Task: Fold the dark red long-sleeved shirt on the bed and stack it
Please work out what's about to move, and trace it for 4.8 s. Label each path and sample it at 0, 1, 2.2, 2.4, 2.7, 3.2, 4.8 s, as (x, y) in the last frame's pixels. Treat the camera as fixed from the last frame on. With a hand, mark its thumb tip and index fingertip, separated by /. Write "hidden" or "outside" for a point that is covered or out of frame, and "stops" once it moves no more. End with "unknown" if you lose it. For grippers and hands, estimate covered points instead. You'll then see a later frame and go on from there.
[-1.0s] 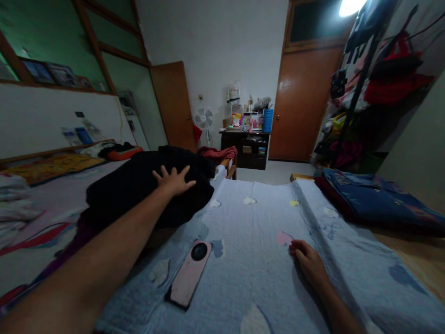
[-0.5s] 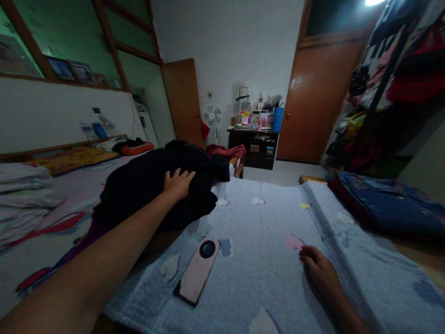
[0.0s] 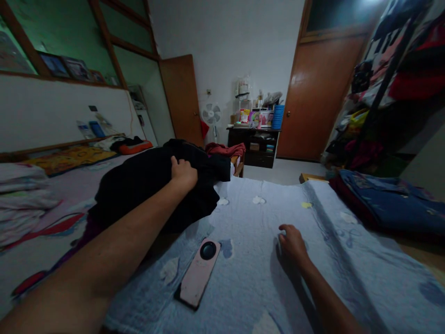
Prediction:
blue floral shirt: (393, 202) (393, 202) (393, 202) (393, 202) (393, 202) (409, 203) (297, 233)
left hand: (198, 175)/(198, 173) (211, 135)/(195, 129) (233, 188)/(235, 176) (262, 221)/(268, 208) (274, 235)/(274, 226) (274, 236)/(275, 226) unknown
right hand: (283, 236)/(279, 231) (279, 237)/(276, 232) (279, 238)/(276, 232) (290, 226)/(287, 221) (381, 216)/(388, 217) (396, 207)/(402, 210) (327, 222)/(325, 218)

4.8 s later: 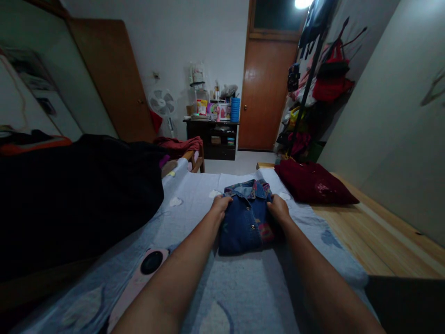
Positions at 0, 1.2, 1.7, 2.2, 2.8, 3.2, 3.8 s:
blue floral shirt: (248, 219) (248, 239) (247, 244) (235, 240) (233, 235) (237, 240) (235, 252)

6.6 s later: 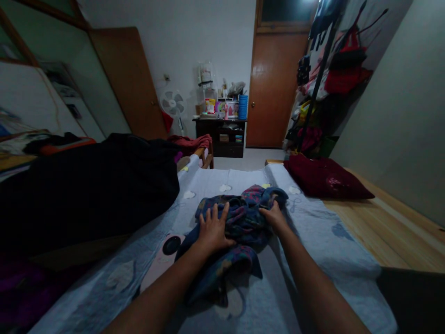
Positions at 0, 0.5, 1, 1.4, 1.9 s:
blue floral shirt: (234, 227) (226, 227) (126, 137) (106, 157) (95, 165)
left hand: (234, 243)/(229, 204) (223, 192)/(222, 179) (92, 115)/(57, 95) (69, 156)/(53, 150) (146, 195)/(139, 179)
right hand: (259, 207)/(267, 197) (276, 211)/(272, 209) (266, 217)/(264, 215) stops

